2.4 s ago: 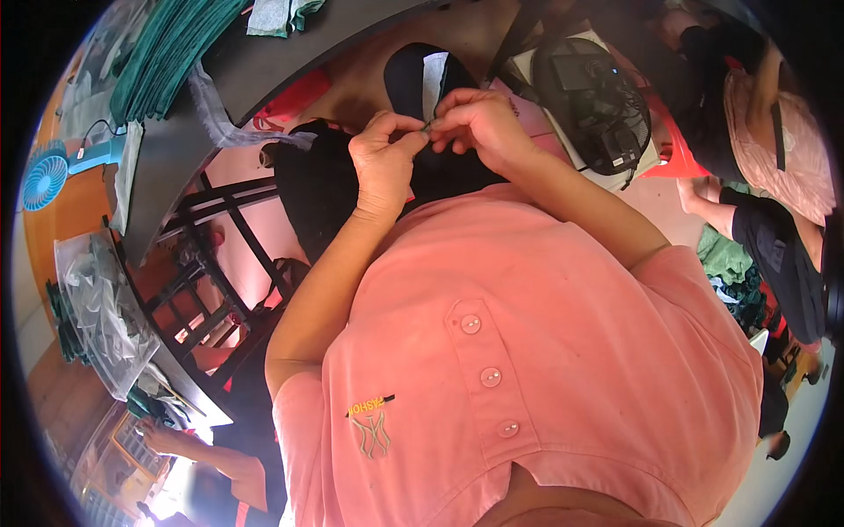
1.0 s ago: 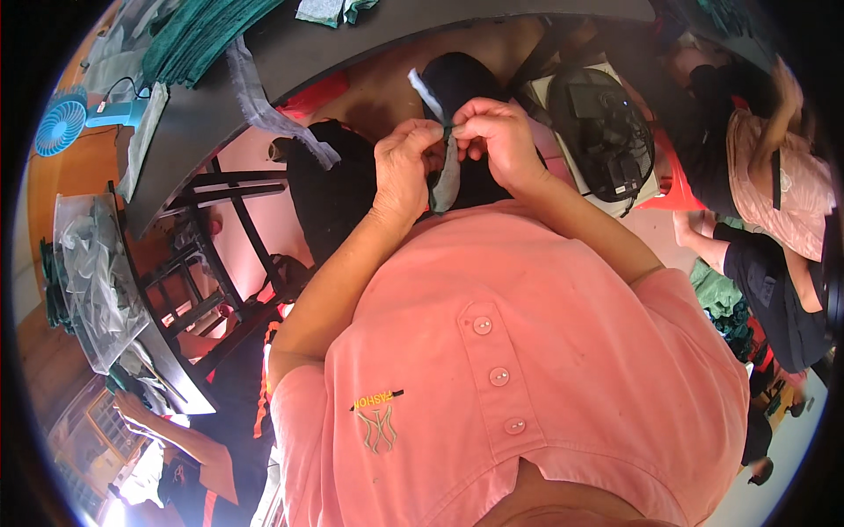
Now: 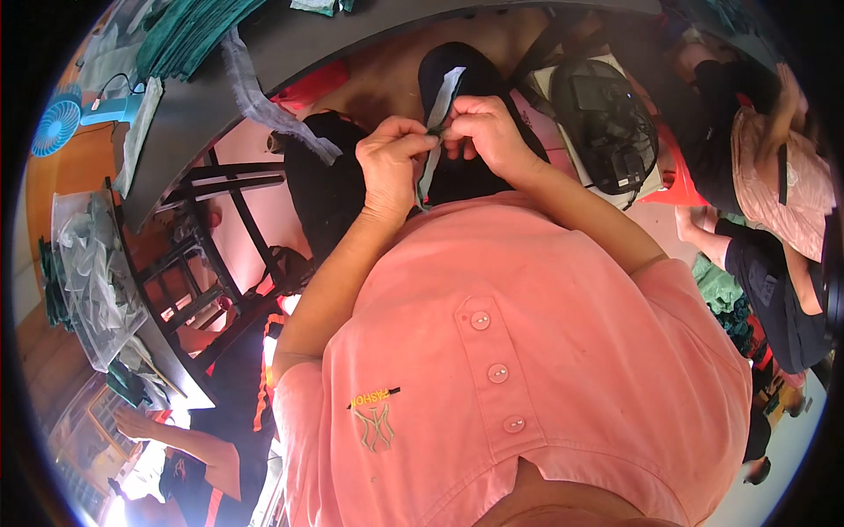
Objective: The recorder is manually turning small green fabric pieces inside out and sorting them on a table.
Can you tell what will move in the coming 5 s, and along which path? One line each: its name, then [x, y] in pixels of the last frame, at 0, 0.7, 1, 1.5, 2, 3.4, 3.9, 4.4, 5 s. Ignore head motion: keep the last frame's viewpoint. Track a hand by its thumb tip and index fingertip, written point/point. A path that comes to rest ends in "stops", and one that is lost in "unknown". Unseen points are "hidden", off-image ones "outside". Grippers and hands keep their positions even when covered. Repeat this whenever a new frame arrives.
left hand: [429, 144]/[424, 144] [427, 133]/[436, 123] [435, 135]/[446, 120] [440, 127]/[449, 116] [421, 119]/[440, 101] [446, 141]/[467, 123] [428, 142]/[439, 119] [433, 150]/[453, 126] [433, 143]/[438, 131]
right hand: [450, 131]/[450, 137] [452, 136]/[447, 143] [455, 135]/[452, 143] [454, 135]/[453, 139] [447, 123]/[450, 121] [468, 145]/[468, 140] [461, 119]/[459, 120] [460, 127]/[466, 118] [456, 117]/[452, 105]

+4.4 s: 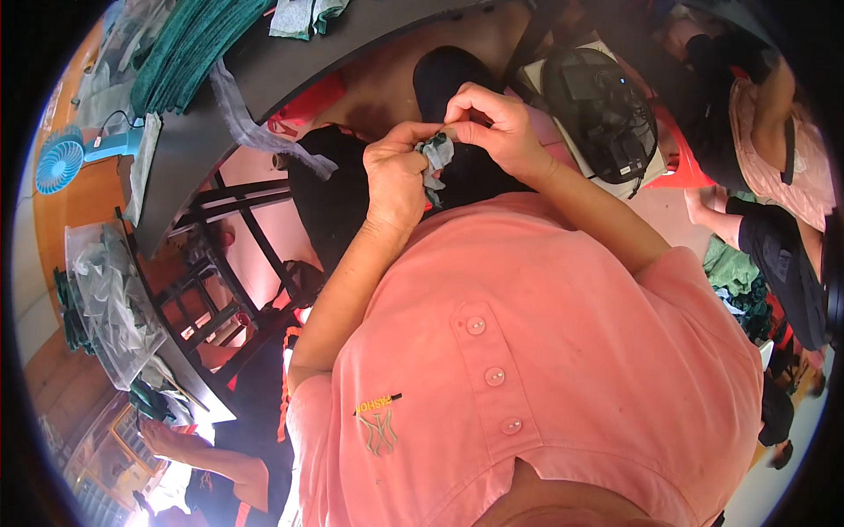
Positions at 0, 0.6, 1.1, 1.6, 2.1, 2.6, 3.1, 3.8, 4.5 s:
green fabric piece with gray reverse side: [437, 150] [432, 154] [433, 135] [444, 142] [453, 152] [412, 146] [421, 157] [432, 153] [470, 142]
left hand: [427, 157]/[443, 131] [427, 150]/[430, 137] [429, 127]/[423, 115] [429, 137]/[436, 147] [441, 155]/[466, 211] [378, 146]/[444, 195] [388, 154]/[456, 166] [408, 147]/[439, 165] [460, 136]/[460, 130]
right hand: [451, 132]/[455, 122] [447, 122]/[441, 111] [443, 118]/[433, 105] [422, 116]/[428, 123] [375, 150]/[386, 148] [496, 283]/[490, 276] [452, 145]/[453, 141] [434, 153]/[452, 165] [487, 147]/[503, 141]

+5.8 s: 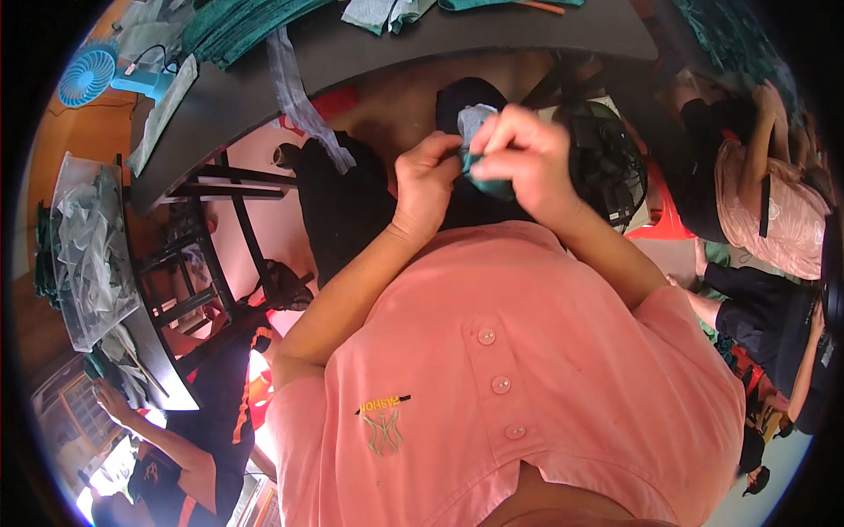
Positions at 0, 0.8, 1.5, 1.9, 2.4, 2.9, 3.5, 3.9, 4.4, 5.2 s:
green fabric piece with gray reverse side: [473, 155] [472, 122] [469, 146] [462, 154] [469, 165] [464, 161] [459, 150] [457, 149] [464, 157] [463, 157]
left hand: [457, 161]/[463, 144] [462, 145]/[470, 118] [465, 154]/[474, 142] [454, 162]/[460, 145] [457, 169]/[469, 154] [455, 170]/[468, 153] [453, 157]/[464, 146] [451, 154]/[459, 144] [465, 164]/[464, 158] [464, 160]/[464, 155]
right hand: [481, 168]/[500, 162] [478, 137]/[490, 137] [473, 176]/[487, 175] [476, 162]/[486, 160] [484, 162]/[491, 162] [484, 172]/[489, 172] [474, 163]/[482, 158] [468, 168]/[478, 159] [482, 157]/[488, 156] [473, 150]/[479, 151]

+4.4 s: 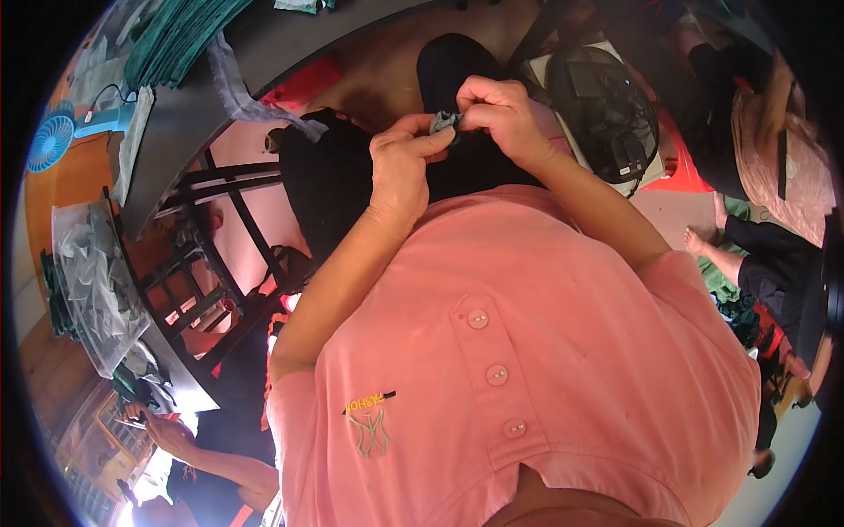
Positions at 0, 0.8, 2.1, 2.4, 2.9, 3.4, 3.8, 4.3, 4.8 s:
green fabric piece with gray reverse side: [443, 123] [444, 122] [458, 131] [473, 139] [439, 144] [418, 141] [364, 131] [509, 135] [484, 166]
left hand: [445, 130]/[445, 123] [444, 126]/[445, 120] [467, 143]/[466, 137] [473, 150]/[479, 149] [430, 162]/[465, 209] [381, 139]/[437, 178] [352, 133]/[378, 152] [387, 170]/[403, 147] [425, 171]/[448, 160]
right hand: [463, 120]/[470, 118] [453, 114]/[461, 113] [449, 99]/[468, 98] [455, 93]/[472, 94] [366, 134]/[373, 125] [457, 130]/[442, 124] [469, 164]/[478, 163] [506, 157]/[548, 136] [529, 178]/[562, 148]

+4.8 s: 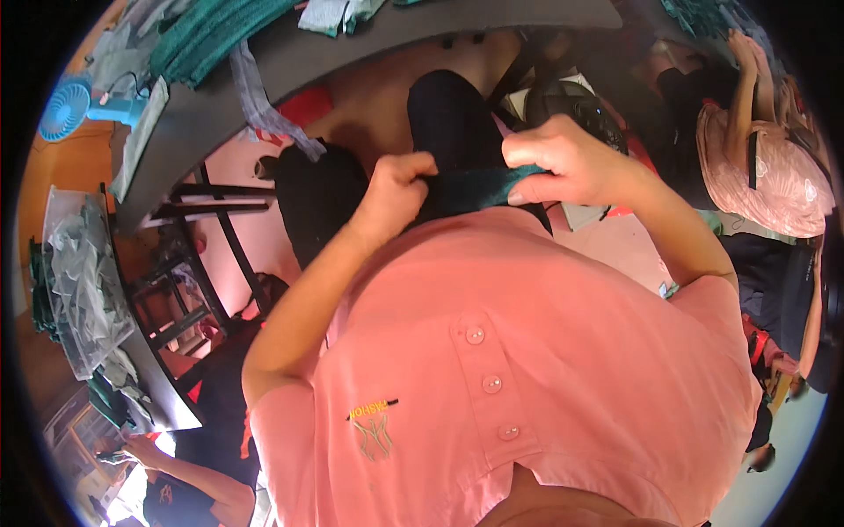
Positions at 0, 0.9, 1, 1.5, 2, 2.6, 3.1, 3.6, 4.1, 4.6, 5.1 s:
green fabric piece with gray reverse side: [475, 187] outside outside outside outside outside hidden hidden hidden hidden hidden
green fabric piece with gray reverse side: [323, 14] outside outside outside [447, 148] [434, 153] [427, 147] [433, 159] [447, 151] [447, 154] [471, 153]
left hand: [418, 193]/[440, 183] [348, 13]/outside [354, 5]/outside [409, 15]/outside [458, 143]/[444, 129] [443, 141]/[431, 142] [430, 165]/[425, 163] [433, 166]/[425, 161] [439, 154]/[439, 155] [436, 158]/[441, 159] [468, 158]/[462, 146]
right hand: [517, 194]/[546, 166] outside outside outside [467, 117]/[461, 113] [454, 150]/[443, 150] [438, 158]/[435, 161] [442, 161]/[443, 167] [451, 160]/[454, 156] [455, 151]/[456, 157] [473, 146]/[474, 151]

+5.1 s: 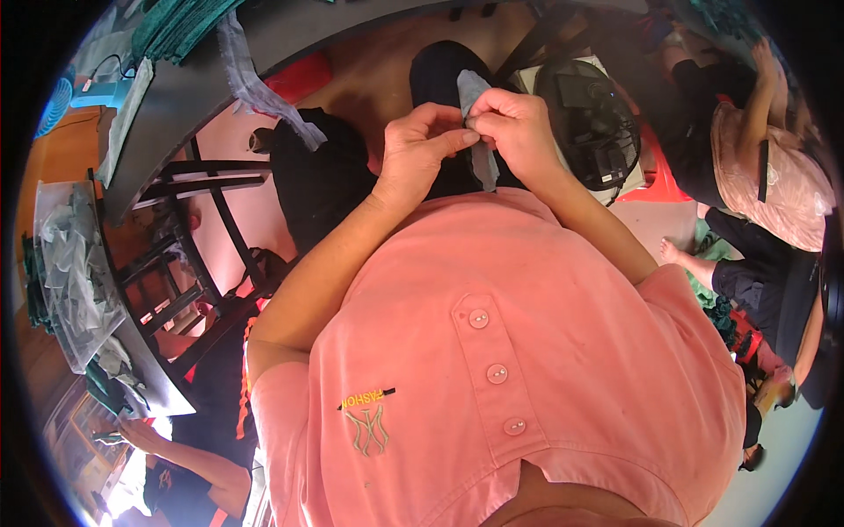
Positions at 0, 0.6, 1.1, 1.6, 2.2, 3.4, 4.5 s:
green fabric piece with gray reverse side: [475, 129] [483, 127] [482, 124] [469, 113] [467, 97] [438, 113] [439, 137]
left hand: [472, 134]/[466, 121] [472, 119]/[474, 122] [479, 115]/[478, 114] [449, 113]/[456, 112] [447, 96]/[455, 89] [423, 122]/[443, 104] [438, 129]/[446, 119]
right hand: [477, 122]/[478, 126] [494, 123]/[495, 127] [491, 123]/[494, 120] [477, 125]/[477, 128] [466, 115]/[468, 115] [454, 121]/[452, 121] [455, 115]/[455, 116]

